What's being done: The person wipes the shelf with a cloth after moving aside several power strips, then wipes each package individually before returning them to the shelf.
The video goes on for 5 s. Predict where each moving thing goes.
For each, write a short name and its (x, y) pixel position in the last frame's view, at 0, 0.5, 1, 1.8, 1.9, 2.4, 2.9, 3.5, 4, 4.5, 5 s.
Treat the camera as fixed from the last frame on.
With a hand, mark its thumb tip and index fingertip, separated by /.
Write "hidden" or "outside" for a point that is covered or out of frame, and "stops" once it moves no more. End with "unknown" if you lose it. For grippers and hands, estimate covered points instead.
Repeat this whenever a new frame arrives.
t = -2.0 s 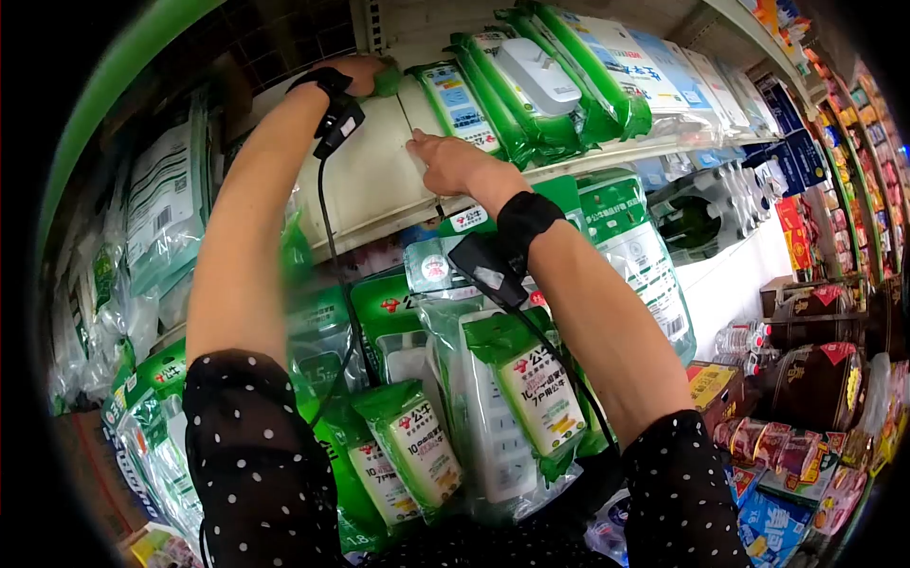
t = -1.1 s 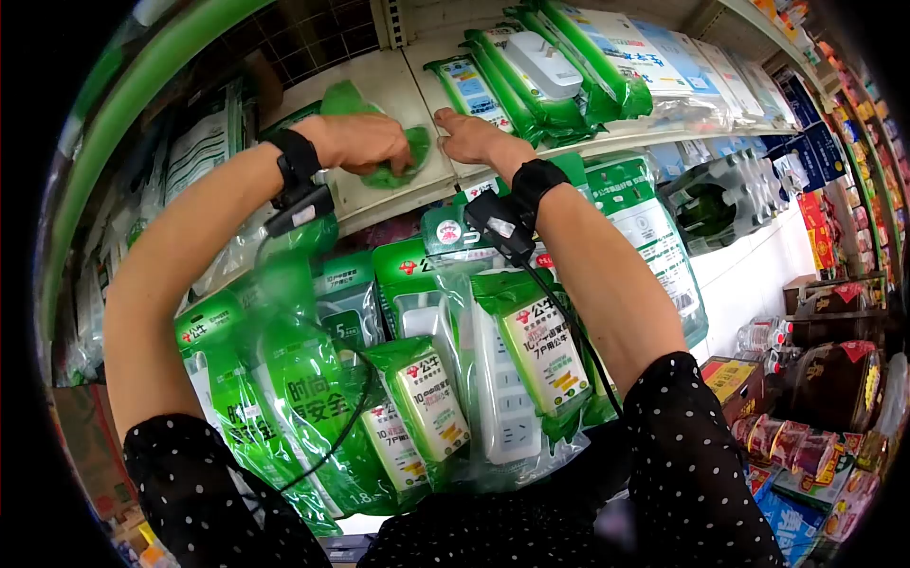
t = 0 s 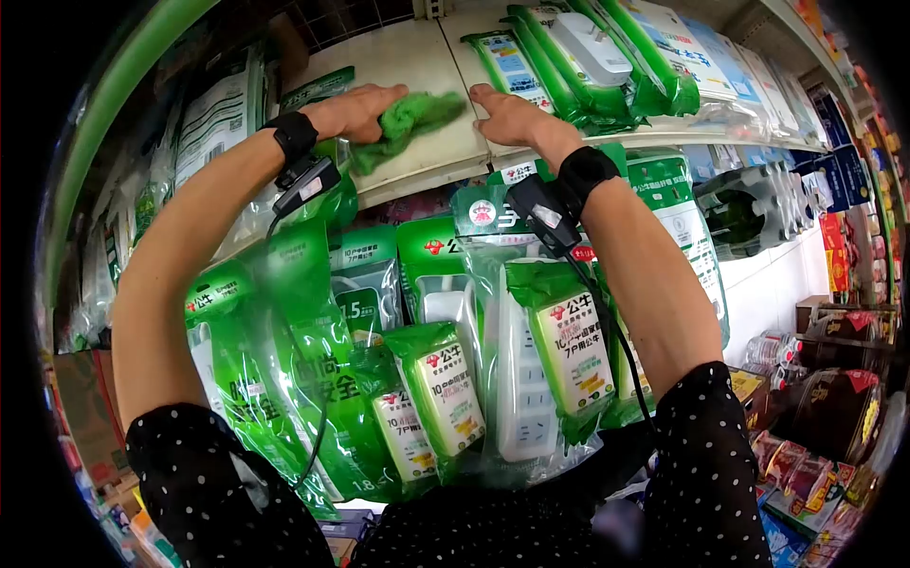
green cleaning cloth: (408, 119) (439, 134) (390, 167) (380, 21) (394, 42) (405, 20) (419, 128) (420, 34) (414, 32) (427, 112) (435, 88)
left hand: (362, 126)/(403, 87) (423, 137)/(461, 129) (370, 145)/(375, 135) (350, 35)/(376, 18) (363, 41)/(398, 23) (376, 42)/(396, 28) (399, 173)/(426, 141) (414, 56)/(410, 51) (416, 47)/(404, 45) (414, 145)/(429, 118) (424, 114)/(430, 93)
right hand: (477, 124)/(475, 94) (487, 123)/(478, 91) (497, 119)/(474, 94) (497, 116)/(474, 87) (498, 127)/(474, 98) (498, 124)/(478, 94) (492, 125)/(473, 93) (473, 144)/(473, 96) (463, 153)/(477, 98) (465, 152)/(477, 99) (472, 150)/(476, 99)

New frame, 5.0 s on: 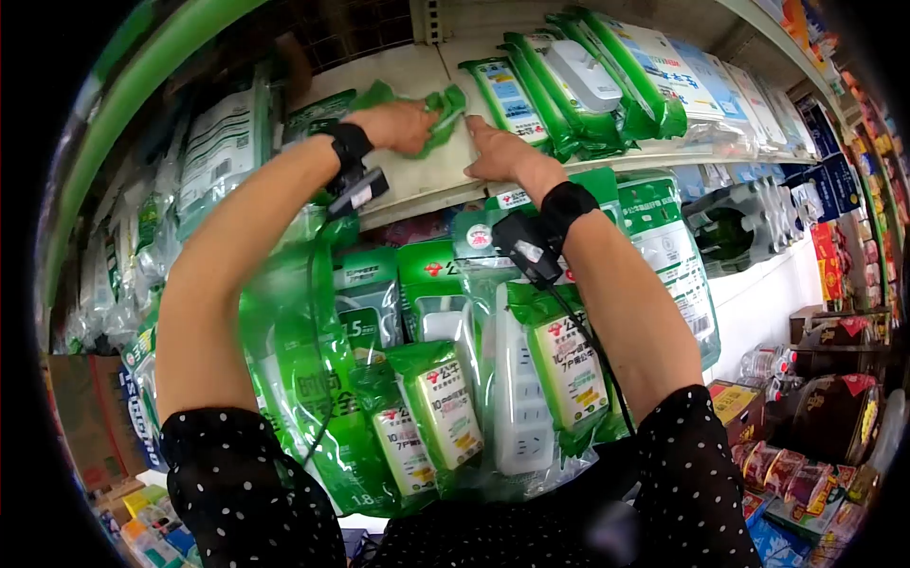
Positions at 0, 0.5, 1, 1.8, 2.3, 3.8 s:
green cleaning cloth: (434, 114) (429, 57) (431, 103) (417, 79) (405, 53) (398, 162)
left hand: (423, 139)/(429, 119) (417, 70)/(408, 72) (418, 115)/(422, 105) (395, 88)/(408, 79) (389, 61)/(380, 54) (360, 190)/(380, 184)
right hand: (469, 175)/(474, 125) (469, 175)/(474, 125) (482, 158)/(477, 125) (468, 176)/(473, 125) stops

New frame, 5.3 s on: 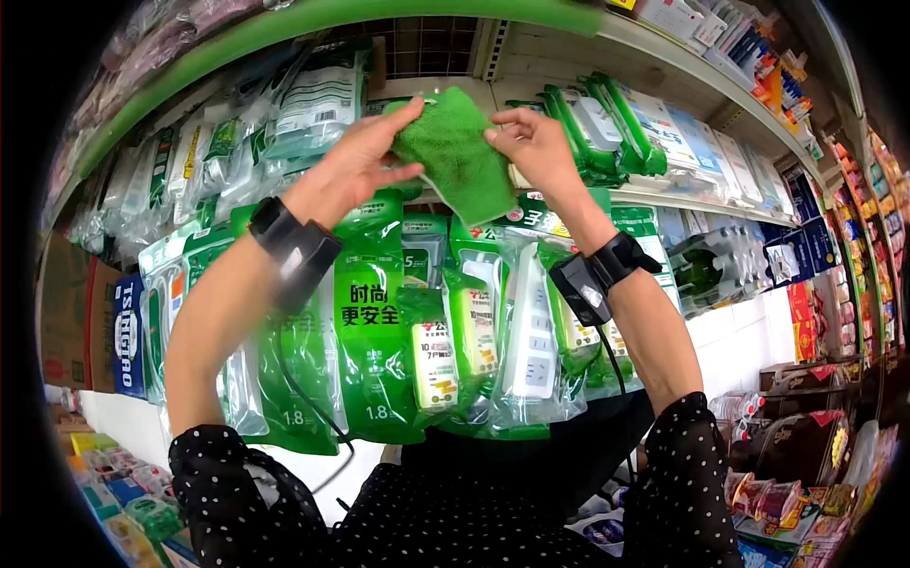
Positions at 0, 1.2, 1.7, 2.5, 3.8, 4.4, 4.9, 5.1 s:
green cleaning cloth: (455, 153) (533, 117) (524, 140) (429, 183) (457, 166) (539, 134) (586, 133) (665, 167)
power strip in clear and green bag: (378, 131) (378, 131) (391, 138) (394, 118) (394, 106) (395, 108) (405, 111) (403, 108)
left hand: (419, 103)/(425, 116) (392, 172)/(396, 162) (395, 194)/(407, 175) (403, 137)/(396, 133) (404, 126)/(401, 122) (407, 130)/(404, 124) (416, 139)/(414, 130) (417, 127)/(414, 119)
right hand: (486, 135)/(493, 120) (563, 100)/(545, 90) (557, 132)/(542, 124) (445, 188)/(433, 183) (459, 156)/(434, 151) (566, 118)/(558, 108) (637, 136)/(624, 114) (714, 166)/(704, 146)

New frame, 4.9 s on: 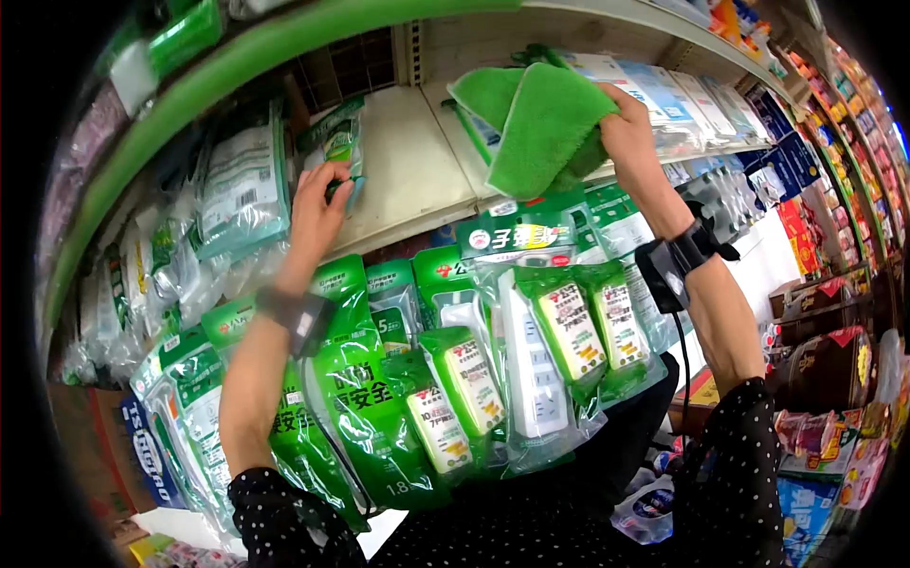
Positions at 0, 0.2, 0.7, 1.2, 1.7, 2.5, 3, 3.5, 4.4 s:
green cleaning cloth: (537, 125) (640, 148) (645, 179) (409, 108) (366, 195) (345, 107) (361, 146) (373, 102) (345, 141)
power strip in clear and green bag: (334, 149) (333, 146) (444, 138) (441, 151) stops
left hand: (348, 186)/(343, 177) (345, 173)/(339, 165) (490, 154)/(483, 147) (392, 107)/(395, 63) (382, 212)/(376, 190) (356, 114)/(344, 96) (356, 154)/(361, 124) (381, 108)/(373, 102) (344, 151)/(334, 154)
right hand: (598, 115)/(576, 91) (698, 135)/(681, 112) (694, 152)/(678, 131) (461, 83)/(440, 57) (434, 180)/(420, 141) (418, 195)/(414, 146) stops

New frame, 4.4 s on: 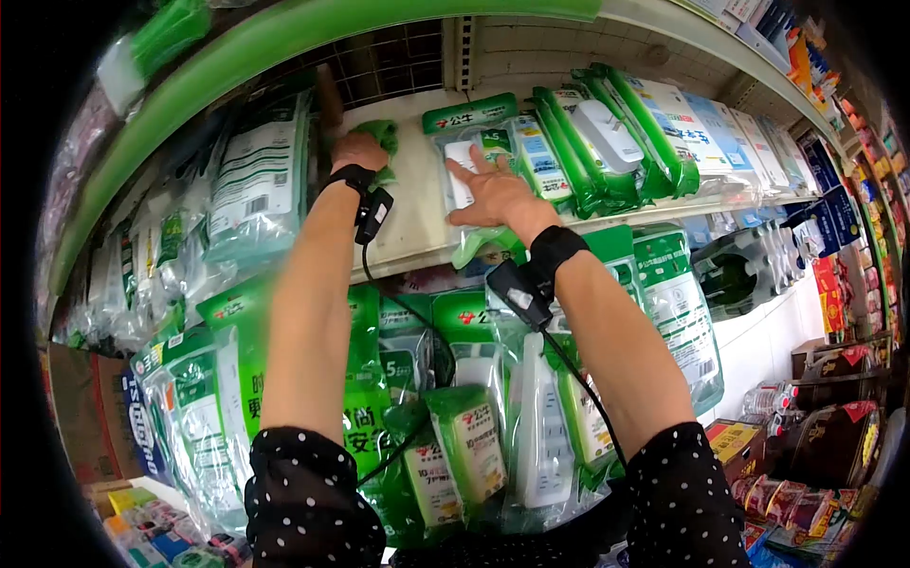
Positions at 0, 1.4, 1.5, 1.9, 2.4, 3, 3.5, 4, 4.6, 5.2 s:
green cleaning cloth: (378, 145) (378, 146) (379, 134) (382, 112) (382, 192) (424, 237) (359, 252) (400, 229) (426, 147) (413, 214)
left hand: (375, 156)/(365, 157) (370, 152)/(370, 135) (375, 141)/(370, 125) (375, 122)/(369, 121) (367, 192)/(352, 186) (422, 241)/(440, 239) (348, 253)/(347, 236) (405, 249)/(414, 224) (416, 160)/(414, 137) (395, 247)/(424, 221)

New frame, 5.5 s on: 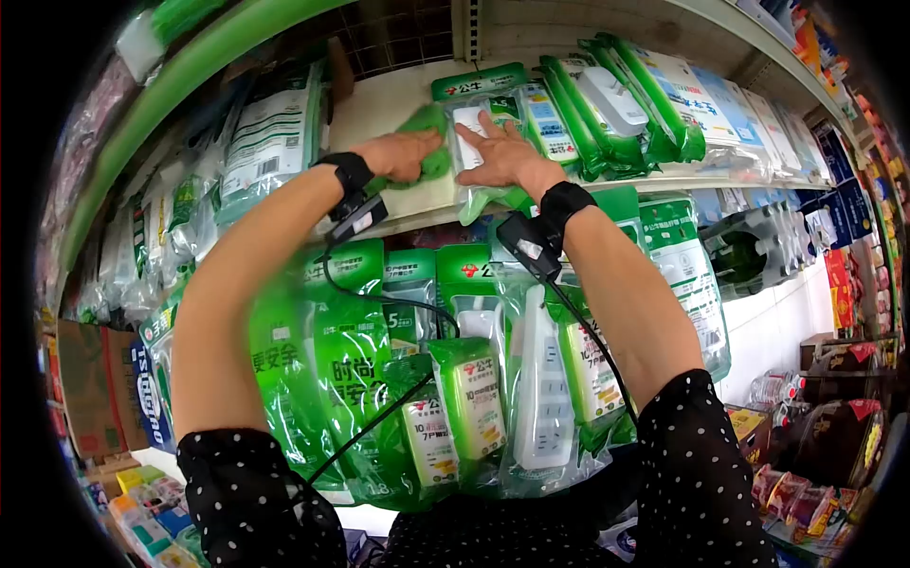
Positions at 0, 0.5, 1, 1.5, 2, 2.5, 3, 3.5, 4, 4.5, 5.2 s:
green cleaning cloth: (427, 145) (430, 90) (410, 71) (389, 179) (386, 114) (376, 105) (388, 88) (403, 104) (385, 192) (383, 200) (370, 195)
left hand: (410, 168)/(440, 140) (417, 107)/(438, 93) (433, 85)/(425, 82) (387, 171)/(375, 168) (381, 115)/(374, 115) (368, 106)/(363, 92) (394, 83)/(372, 69) (387, 100)/(366, 94) (394, 184)/(368, 176) (388, 195)/(373, 206) (366, 202)/(348, 203)

